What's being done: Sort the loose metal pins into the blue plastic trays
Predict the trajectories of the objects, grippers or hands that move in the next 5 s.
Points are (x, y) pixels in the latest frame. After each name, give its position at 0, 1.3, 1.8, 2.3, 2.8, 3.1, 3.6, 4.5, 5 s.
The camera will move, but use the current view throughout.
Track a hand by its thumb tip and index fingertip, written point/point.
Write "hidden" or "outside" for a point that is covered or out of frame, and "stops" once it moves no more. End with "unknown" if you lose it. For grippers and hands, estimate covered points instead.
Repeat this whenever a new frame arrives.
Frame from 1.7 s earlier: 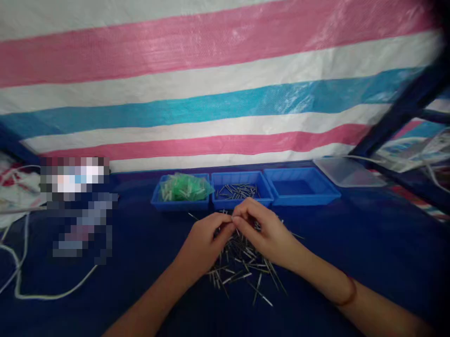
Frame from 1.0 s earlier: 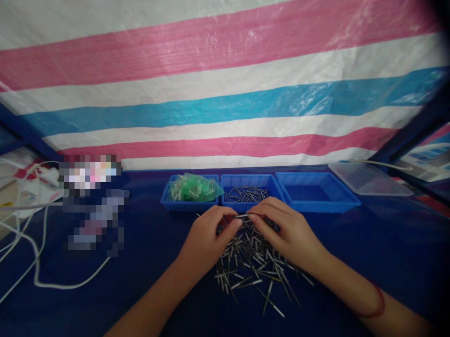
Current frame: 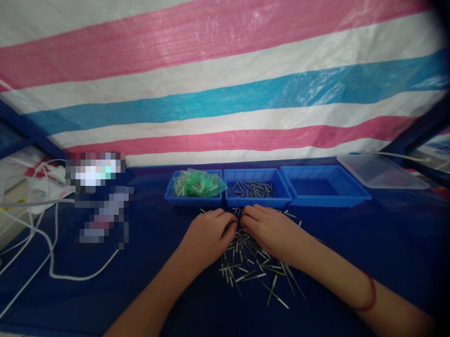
thin metal pin: hidden (250, 214) (271, 182) hidden hidden hidden hidden hidden hidden
left hand: (235, 225)/(237, 227) (245, 217)/(246, 216) (244, 219)/(246, 205) (245, 228)/(250, 221) (255, 248)/(267, 244) (263, 250)/(263, 245) (259, 249)/(256, 244) (254, 243)/(258, 241) (254, 244)/(258, 242)
right hand: (248, 227)/(244, 229) (256, 219)/(252, 215) (278, 189)/(275, 185) (272, 191)/(267, 191) (280, 238)/(278, 244) (277, 240)/(279, 242) (278, 238)/(280, 241) (271, 244)/(272, 243) (267, 247)/(267, 246)

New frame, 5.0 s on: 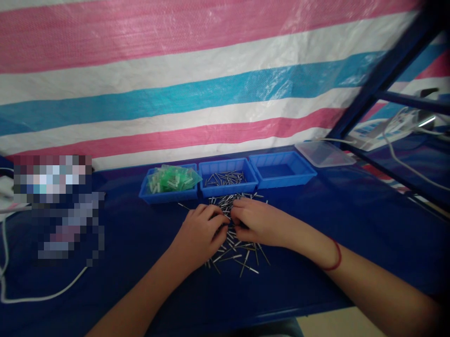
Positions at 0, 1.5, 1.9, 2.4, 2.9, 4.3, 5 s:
thin metal pin: hidden (224, 201) (233, 176) hidden hidden hidden hidden
left hand: (226, 227)/(230, 225) (217, 207)/(220, 204) (223, 214)/(227, 209) (222, 218)/(224, 219) (223, 218)/(227, 218) (219, 208)/(220, 208) (218, 208)/(223, 204)
right hand: (238, 228)/(238, 228) (226, 208)/(229, 204) (238, 182)/(238, 178) (234, 228)/(235, 228) (233, 217)/(233, 220) (224, 201)/(221, 212) (227, 213)/(224, 206)

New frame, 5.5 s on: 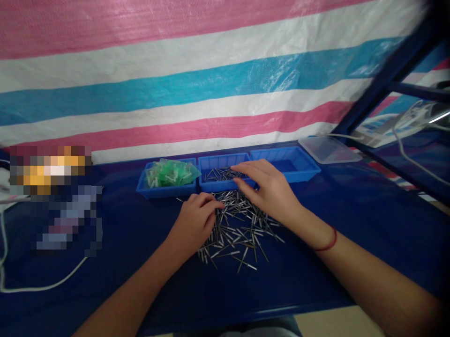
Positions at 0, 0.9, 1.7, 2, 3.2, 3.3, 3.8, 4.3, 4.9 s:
left hand: (215, 211)/(226, 208) (215, 207)/(223, 203) (216, 202)/(218, 199) (214, 200)/(217, 197) (207, 212)/(216, 208) (214, 217)/(218, 215) (213, 218)/(215, 216) (213, 209)/(211, 210) (218, 207)/(222, 207)
right hand: (240, 180)/(232, 173) (233, 213)/(233, 216) (222, 206)/(219, 207) (225, 202)/(223, 200) (234, 214)/(230, 215) (232, 215)/(229, 217) (225, 216)/(228, 217) (224, 212)/(220, 209) (223, 204)/(221, 203)

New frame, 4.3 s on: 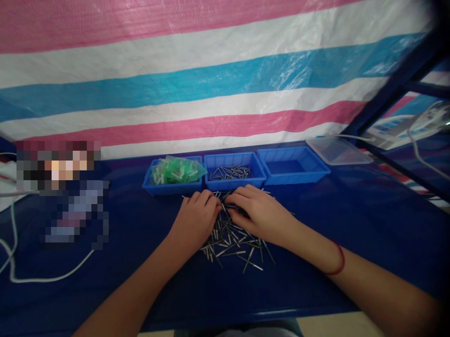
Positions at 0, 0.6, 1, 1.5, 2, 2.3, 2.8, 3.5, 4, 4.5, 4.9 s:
pile of loose metal pins: (231, 233) (231, 233) (231, 233) (231, 233) (231, 233) (231, 233) (231, 233) (232, 210) (239, 211) (234, 217) (229, 214)
left hand: (219, 207)/(217, 208) (226, 206)/(229, 205) (226, 204)/(222, 205) (213, 195)/(214, 188) (191, 203)/(195, 201) (191, 206)/(199, 207) (192, 206)/(200, 206) (205, 247)/(217, 224) (214, 255)/(206, 211) (225, 265)/(200, 208) (234, 247)/(225, 210)
right hand: (231, 210)/(227, 207) (231, 202)/(229, 202) (234, 202)/(230, 202) (252, 171)/(251, 172) (238, 206)/(240, 199) (236, 210)/(236, 206) (263, 208)/(262, 213) (259, 231)/(253, 220) (274, 221)/(273, 195) (256, 271)/(262, 208) (240, 245)/(232, 215)

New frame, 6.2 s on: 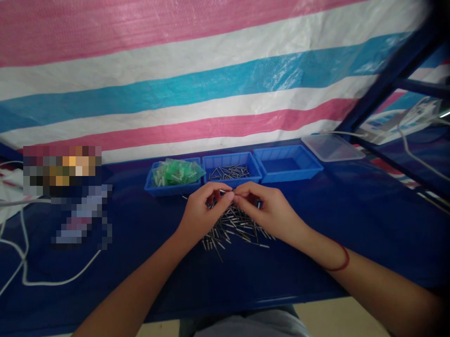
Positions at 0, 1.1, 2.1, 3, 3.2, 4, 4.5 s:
left hand: (231, 196)/(232, 191) (232, 198)/(227, 196) (252, 243)/(250, 242) (253, 232)/(251, 233) (231, 203)/(232, 203) (229, 196)/(230, 192) (232, 197)/(233, 200)
right hand: (236, 199)/(233, 201) (239, 197)/(237, 200) (257, 175)/(255, 177) (241, 191)/(242, 198) (239, 192)/(239, 204) (236, 200)/(234, 199) (241, 196)/(244, 197)

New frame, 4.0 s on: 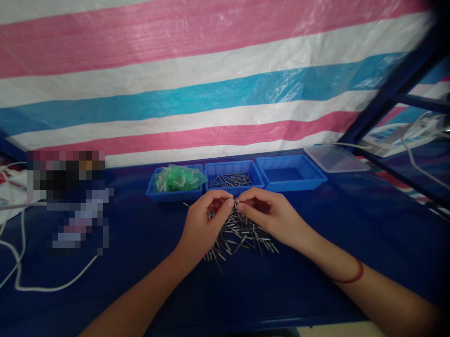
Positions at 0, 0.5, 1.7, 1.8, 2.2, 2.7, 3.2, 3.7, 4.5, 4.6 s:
thin metal pin: (235, 200) (240, 199) (287, 173) stops
thin metal pin: hidden hidden (237, 209) (237, 208) (237, 209) (238, 201) (258, 185) (270, 178) (288, 168) (288, 168)
left hand: (231, 203)/(233, 199) (234, 205)/(236, 207) (232, 212)/(233, 212) (232, 210)/(233, 212) (234, 208)/(234, 210) (230, 206)/(232, 206) (232, 216)/(232, 210) (208, 221)/(207, 221) (221, 218)/(218, 220) (222, 216)/(219, 218)
right hand: (239, 208)/(237, 206) (244, 203)/(247, 204) (246, 215)/(238, 215) (245, 214)/(236, 214) (242, 218)/(235, 217) (246, 208)/(243, 205) (260, 185)/(262, 191) (282, 167)/(282, 167) (232, 221)/(229, 218) (232, 221)/(229, 220)

